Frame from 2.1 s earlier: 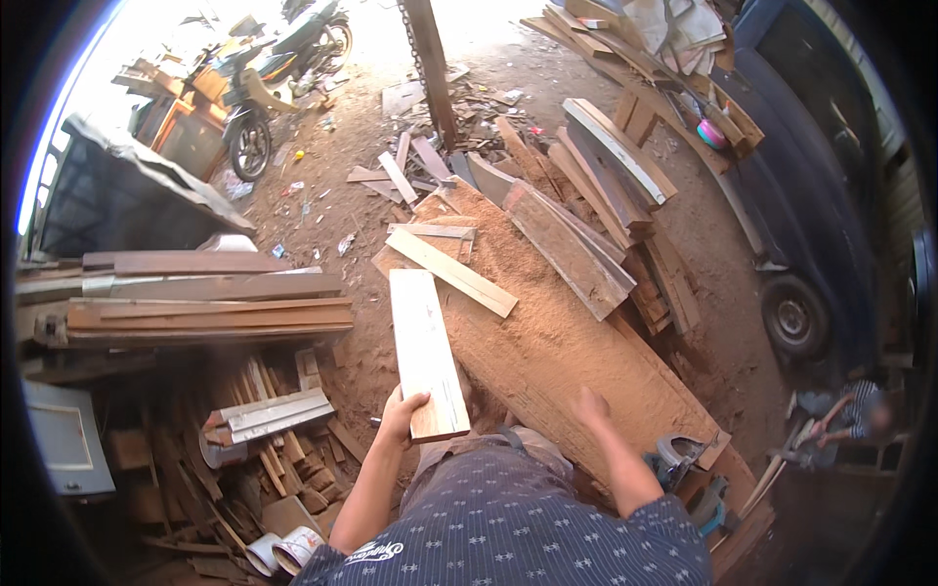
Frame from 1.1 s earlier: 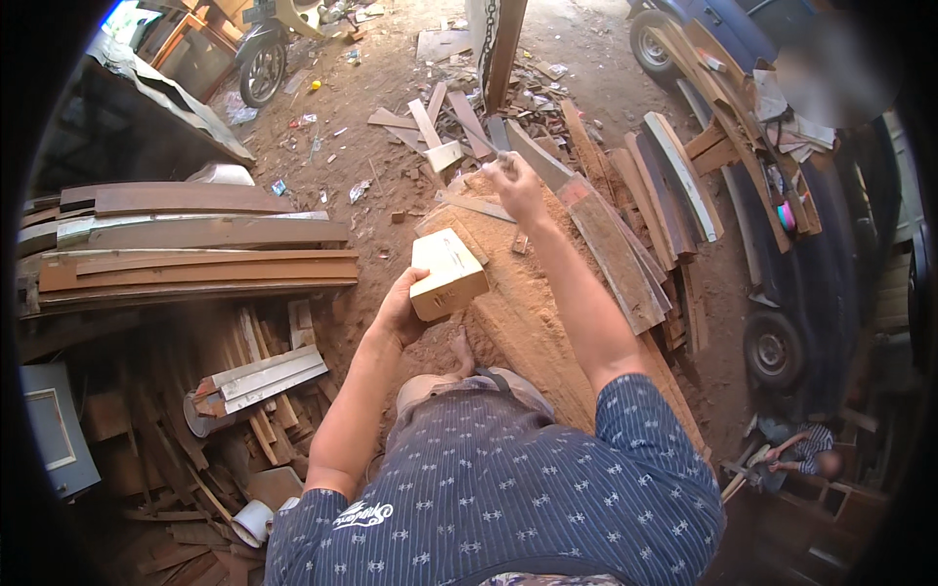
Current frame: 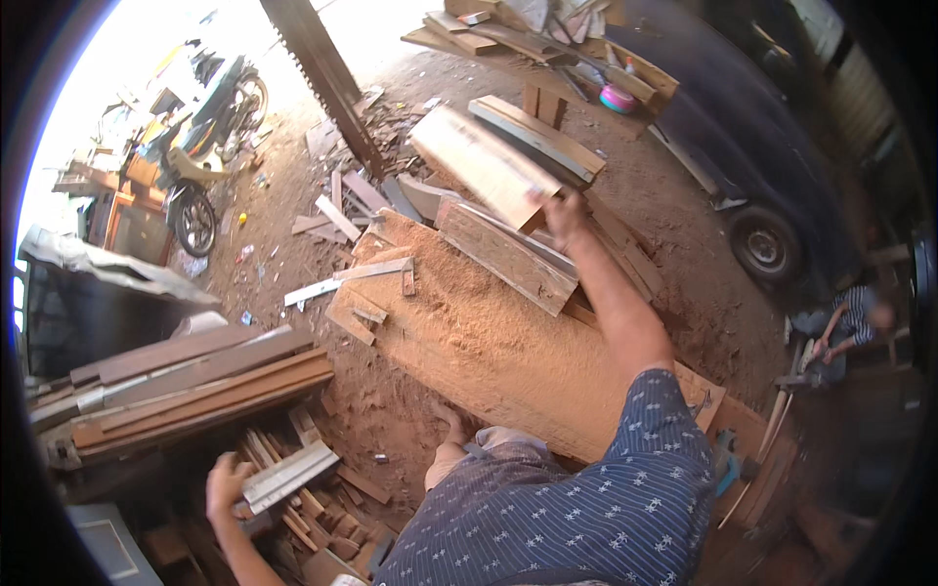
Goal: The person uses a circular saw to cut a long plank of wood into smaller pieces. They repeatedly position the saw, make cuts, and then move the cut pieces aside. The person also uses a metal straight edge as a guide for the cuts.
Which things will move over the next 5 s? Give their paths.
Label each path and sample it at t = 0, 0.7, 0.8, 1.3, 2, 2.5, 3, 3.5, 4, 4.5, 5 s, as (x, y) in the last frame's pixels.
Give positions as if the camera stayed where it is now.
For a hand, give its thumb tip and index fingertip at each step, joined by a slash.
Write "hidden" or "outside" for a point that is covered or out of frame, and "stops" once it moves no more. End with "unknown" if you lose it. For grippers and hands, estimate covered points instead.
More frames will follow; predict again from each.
wide pale wooden plank: (481, 166) (539, 131) stops
reddish-brown wooden plank: (503, 258) (492, 254) (492, 257) (484, 289) (437, 368) (430, 363) stops
teal and silver circular saw: (658, 435) (658, 435) (658, 435) (658, 435) (658, 435) (658, 435) (658, 435) (658, 435) (668, 431) (663, 453) (573, 455)
left hand: (251, 472)/(237, 457) (372, 508)/(374, 509) (363, 504)/(361, 502) (401, 513)/(397, 512) (399, 492)/(396, 490) (386, 477)/(386, 475) (404, 430)/(394, 405) (504, 446)/(526, 426) (425, 471)/(417, 455) (545, 417)/(541, 415) (523, 417)/(514, 416)
right hand: (521, 192)/(545, 192) (521, 290)/(535, 266) (516, 293)/(529, 274) (512, 319)/(521, 301) (479, 394)/(478, 371) (477, 394)/(479, 370) (478, 393)/(482, 372) (567, 414)/(580, 396) (629, 442)/(636, 441) (665, 455)/(669, 452) (568, 484)/(570, 466)

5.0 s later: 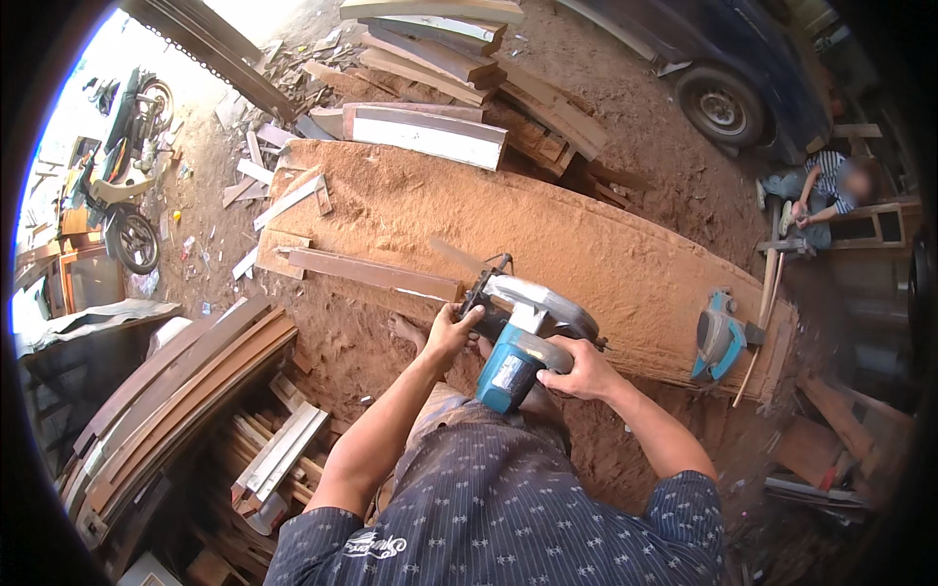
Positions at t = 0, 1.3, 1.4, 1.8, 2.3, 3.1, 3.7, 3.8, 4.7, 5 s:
reddish-brown wooden plank: (375, 274) (375, 274) (375, 274) (375, 274) (379, 267) (378, 267) (369, 266) (371, 263) (402, 275) (377, 271)
teal and silver circular saw: (523, 334) (472, 350) (470, 351) (456, 371) (524, 352) (497, 317) (484, 291) (485, 286) (513, 272) (518, 266)
left hand: (477, 309)/(470, 310) (453, 314)/(445, 302) (453, 314)/(445, 303) (413, 293)/(399, 263) (420, 281)/(418, 257) (411, 280)/(415, 257) (405, 276)/(398, 247) (425, 286)/(410, 259) (419, 282)/(428, 267) (388, 281)/(398, 265)
right hand: (541, 377)/(540, 353) (515, 368)/(510, 346) (513, 369)/(509, 346) (529, 372)/(527, 349) (583, 364)/(584, 347) (570, 338)/(570, 321) (553, 326)/(553, 309) (548, 325)/(548, 306) (575, 311)/(571, 293) (582, 311)/(577, 293)

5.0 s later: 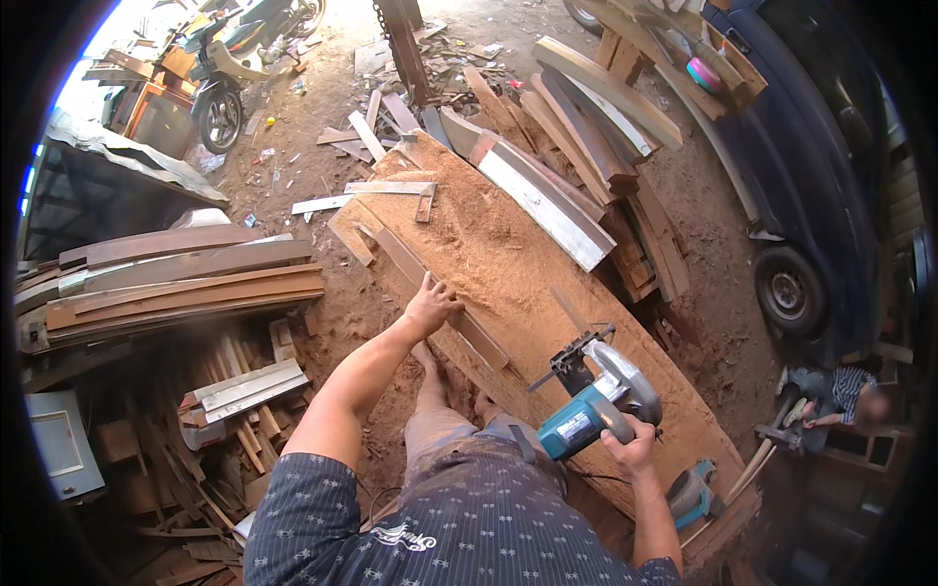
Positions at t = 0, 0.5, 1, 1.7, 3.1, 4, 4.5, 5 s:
reddish-brown wooden plank: (441, 299) (453, 288) (456, 289) (450, 287) (455, 288) (400, 260) stops
teal and silver circular saw: (598, 394) (591, 403) (581, 407) (552, 400) (641, 428) (644, 439) stops
left hand: (447, 313)/(463, 305) (454, 299)/(470, 288) (472, 317)/(482, 289) (503, 364)/(481, 331) (532, 356)/(483, 314) (394, 263)/(377, 238) (391, 268)/(380, 243) (393, 268)/(376, 235)
right hand: (605, 436)/(608, 419) (595, 446)/(599, 429) (571, 449)/(579, 433) (547, 440)/(552, 418) (654, 437)/(667, 400) (597, 444)/(602, 438) (597, 450)/(600, 447) (595, 448)/(608, 438)

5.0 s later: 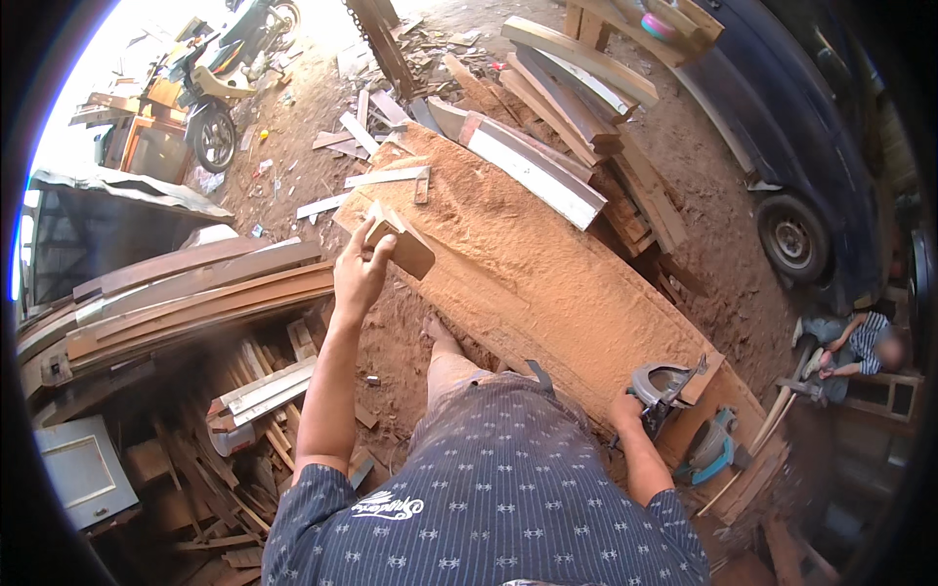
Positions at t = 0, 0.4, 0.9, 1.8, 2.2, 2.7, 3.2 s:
reddish-brown wooden plank: (400, 242) (423, 249) (419, 251) (463, 269) (460, 270) (446, 268) (414, 256)
left hand: (389, 240)/(373, 215) (445, 253)/(443, 232) (360, 206)/(370, 206) (344, 236)/(349, 240) (399, 241)/(382, 231) (392, 304)/(391, 299) (391, 414)/(405, 425)
right hand: (612, 405)/(624, 394) (566, 383)/(583, 363) (435, 305)/(454, 266) (502, 305)/(512, 278) (498, 310)/(506, 277) (487, 311)/(492, 281) (443, 298)/(452, 270)

